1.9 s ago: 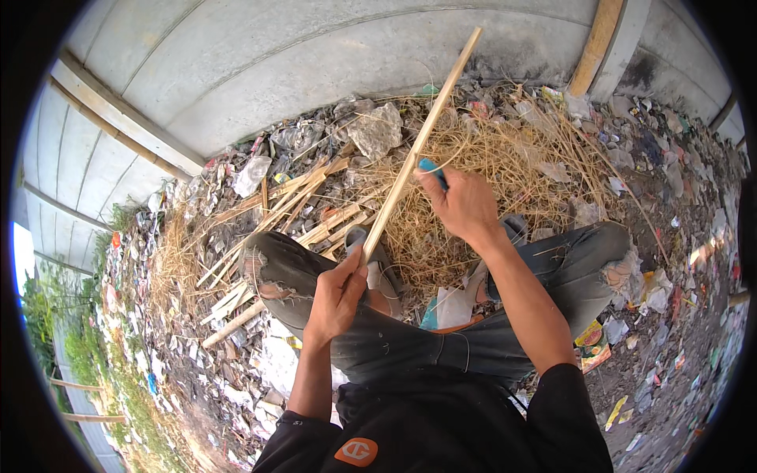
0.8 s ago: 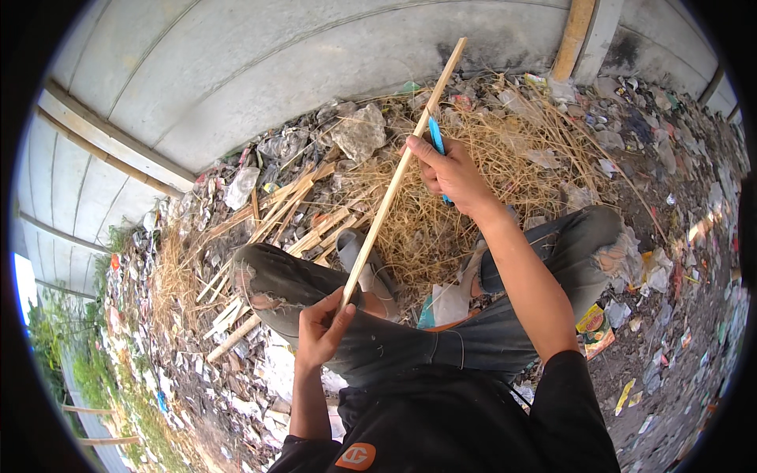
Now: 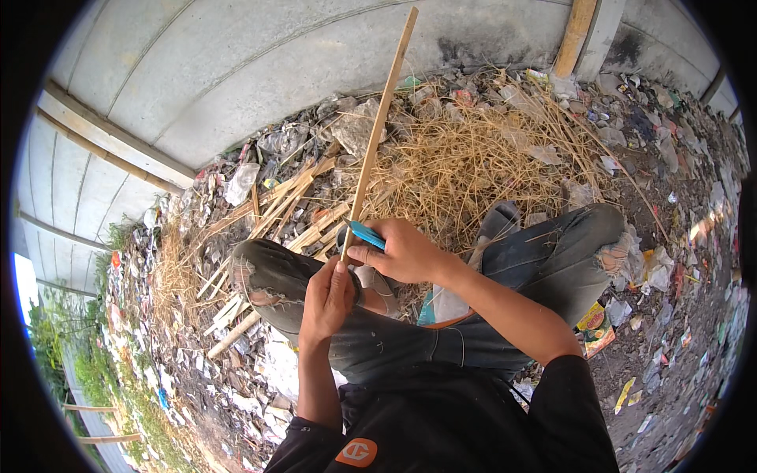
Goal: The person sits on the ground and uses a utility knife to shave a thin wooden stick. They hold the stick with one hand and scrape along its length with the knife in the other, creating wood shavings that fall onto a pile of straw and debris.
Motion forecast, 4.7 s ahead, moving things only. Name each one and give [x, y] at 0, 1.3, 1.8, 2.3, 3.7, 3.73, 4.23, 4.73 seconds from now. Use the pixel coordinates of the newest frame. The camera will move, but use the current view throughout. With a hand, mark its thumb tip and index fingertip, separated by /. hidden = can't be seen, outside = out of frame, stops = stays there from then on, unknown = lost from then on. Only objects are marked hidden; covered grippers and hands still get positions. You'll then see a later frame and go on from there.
long thin wooden stick: [360, 199] [360, 195] [369, 216] [353, 199] [369, 188] [368, 189] [391, 207] [378, 219]
blue utility knife: [368, 235] [373, 226] [416, 150] [357, 258] [384, 199] [378, 214] [443, 120] [400, 213]
left hand: [341, 262]/[360, 265] [345, 270]/[342, 248] [345, 289]/[343, 269] [337, 271]/[334, 252] [351, 274]/[346, 252] [351, 274]/[346, 252] [358, 295]/[355, 270] [350, 304]/[346, 281]
right hand: [349, 252]/[356, 247] [361, 233]/[376, 235] [410, 163]/[418, 184] [347, 268]/[383, 263] [368, 222]/[406, 213] [365, 228]/[403, 217] [422, 127]/[453, 152] [392, 213]/[427, 211]

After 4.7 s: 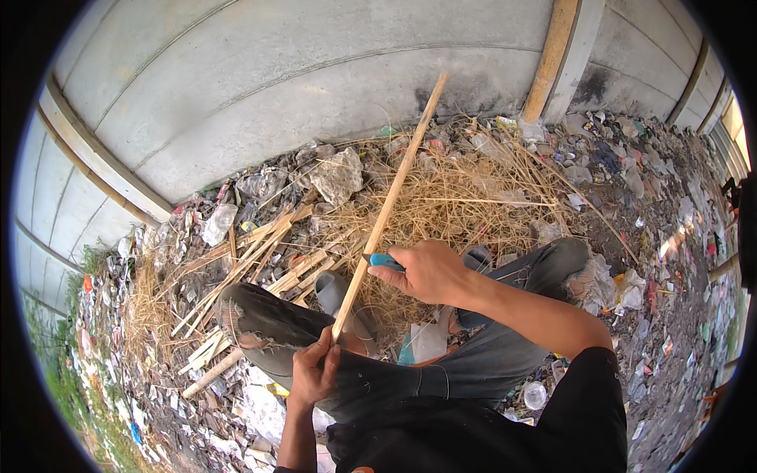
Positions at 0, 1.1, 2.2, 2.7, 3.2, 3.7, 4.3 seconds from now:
long thin wooden stick: [362, 267] [326, 270] [360, 263] [406, 313] [356, 262] [370, 263] [361, 255]
blue utility knife: [384, 261] [429, 171] [396, 185] [390, 223] [383, 265] [367, 305] [375, 269]
left hand: [337, 348]/[332, 326] [312, 353]/[325, 345] [344, 333]/[360, 327] [342, 391]/[354, 384] [346, 319]/[361, 310] [361, 324]/[365, 310] [355, 311]/[353, 294]
right hand: [378, 261]/[408, 259] [416, 177]/[431, 176] [387, 177]/[413, 193] [516, 85]/[515, 118] [370, 276]/[404, 274] [361, 317]/[388, 303] [366, 281]/[397, 273]

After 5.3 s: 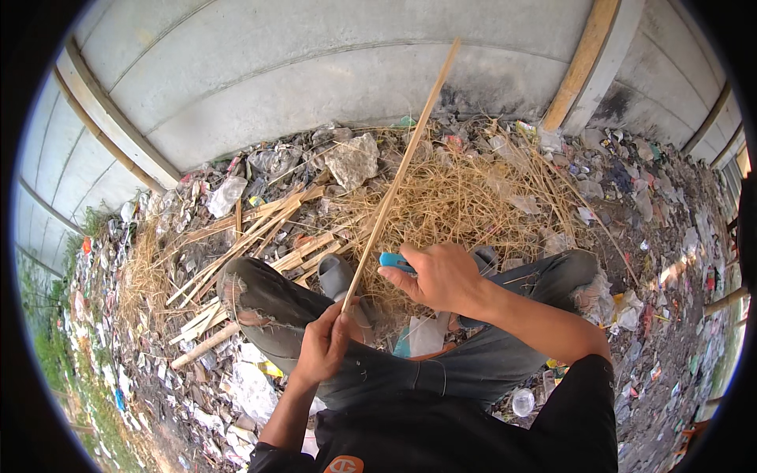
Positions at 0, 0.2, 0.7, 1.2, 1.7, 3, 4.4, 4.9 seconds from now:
long thin wooden stick: [371, 242] [378, 249] [375, 251] [355, 281] [386, 263] [381, 275] [375, 255] [366, 253]
blue utility knife: [395, 261] [431, 185] [439, 169] [437, 175] [435, 181] [465, 150] [420, 198] [440, 178]
left hand: [346, 315]/[356, 300] [344, 325]/[351, 308] [335, 331]/[340, 317] [308, 364]/[320, 356] [350, 335]/[371, 333] [344, 349]/[361, 348] [346, 331]/[354, 329] [330, 326]/[334, 332]
right hand: [384, 270]/[413, 264] [411, 204]/[438, 214] [421, 185]/[446, 190] [539, 94]/[545, 127] [411, 181]/[415, 210] [451, 139]/[466, 169] [392, 209]/[408, 223] [420, 188]/[437, 201]

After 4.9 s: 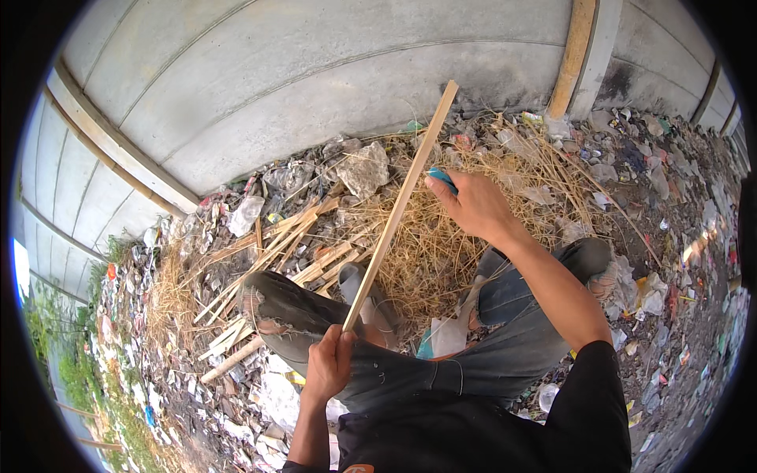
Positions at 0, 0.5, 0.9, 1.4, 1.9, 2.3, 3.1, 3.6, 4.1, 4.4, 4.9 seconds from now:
long thin wooden stick: [377, 258] [377, 251] [375, 250] [389, 281] [316, 256] [365, 225] [367, 224] [383, 236] [385, 258] [368, 266] [376, 248]
blue utility knife: [441, 179] [392, 263] [400, 229] [409, 207] [417, 185] [385, 263] [395, 251] [407, 226] [473, 140] [508, 122] [389, 265]
left hand: [345, 330]/[351, 336] [356, 312]/[359, 318] [351, 313]/[355, 319] [346, 354]/[345, 357] [331, 306]/[335, 305] [370, 263]/[371, 274] [346, 277]/[358, 268] [357, 299]/[358, 284] [350, 314]/[347, 298] [341, 329]/[342, 316] [357, 303]/[351, 293]
right hand: [422, 190]/[442, 202] [385, 274]/[411, 264] [390, 234]/[413, 231] [487, 127]/[492, 157] [407, 194]/[431, 194] [386, 274]/[398, 259] [383, 263]/[403, 252] [395, 236]/[420, 237] [463, 138]/[469, 175] [506, 125]/[509, 164] [378, 276]/[411, 274]

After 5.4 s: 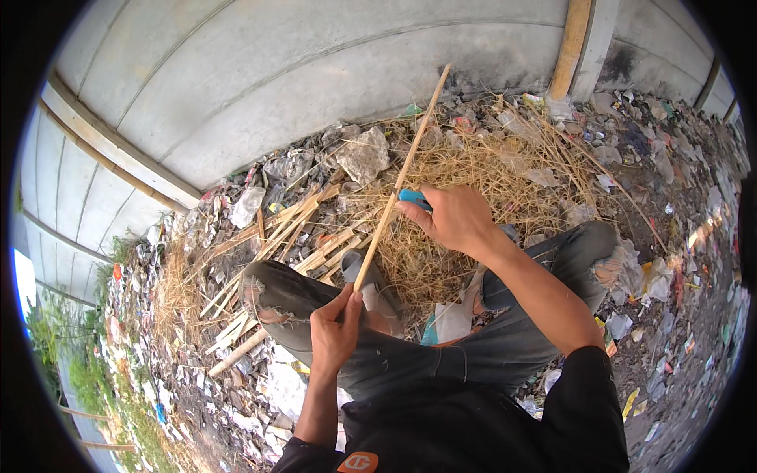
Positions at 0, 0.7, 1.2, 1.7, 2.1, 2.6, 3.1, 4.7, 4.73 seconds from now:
long thin wooden stick: [378, 234] [368, 248] [366, 260] [361, 255] [305, 251] [332, 248] [367, 248] [370, 252] [368, 255]
blue utility knife: [413, 197] [387, 244] [479, 129] [427, 175] [529, 146] [409, 194] [446, 142] [372, 276] [372, 275]
left hand: [358, 295]/[352, 284] [342, 306]/[339, 296] [332, 324]/[328, 313] [327, 312]/[321, 296] [284, 312]/[279, 301] [311, 310]/[306, 298] [334, 311]/[327, 298] [354, 292]/[355, 300] [354, 292]/[354, 300]
right hand: [395, 211]/[428, 214] [379, 253]/[408, 247] [463, 124]/[470, 157] [401, 189]/[410, 206] [533, 101]/[530, 118] [397, 201]/[414, 205] [437, 146]/[446, 177] [364, 280]/[393, 274] [365, 275]/[395, 269]

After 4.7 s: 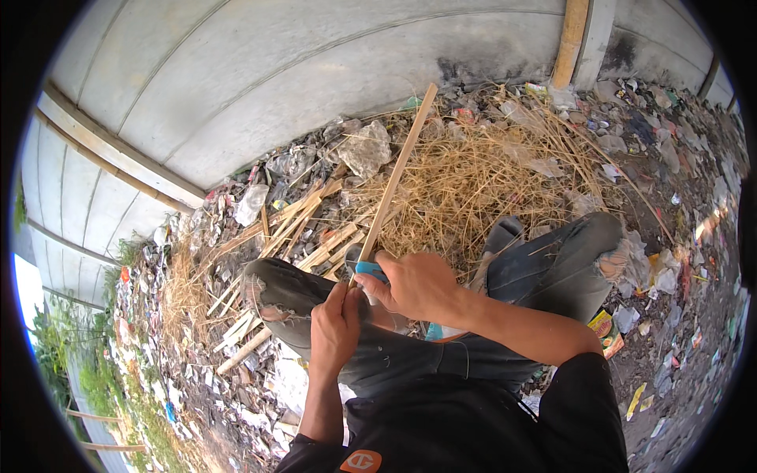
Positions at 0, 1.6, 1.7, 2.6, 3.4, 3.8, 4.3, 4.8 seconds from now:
long thin wooden stick: [367, 251] [359, 250] [360, 250] [360, 263] [351, 244] [374, 249] [373, 252] [356, 265]
blue utility knife: [370, 271] [383, 234] [385, 231] [426, 171] [406, 215] [425, 183] [402, 230] hidden
left hand: [353, 289]/[353, 296] [349, 295]/[342, 275] [348, 296]/[342, 276] [341, 310]/[336, 293] [342, 295]/[335, 277] [353, 304]/[348, 286] [352, 307]/[348, 289] [340, 316]/[335, 303]
right hand: [363, 271]/[394, 264] [373, 245]/[401, 243] [374, 240]/[402, 236] [400, 186]/[421, 205] [393, 217]/[417, 226] [409, 189]/[430, 202] [396, 226]/[420, 230] [459, 147]/[474, 184]

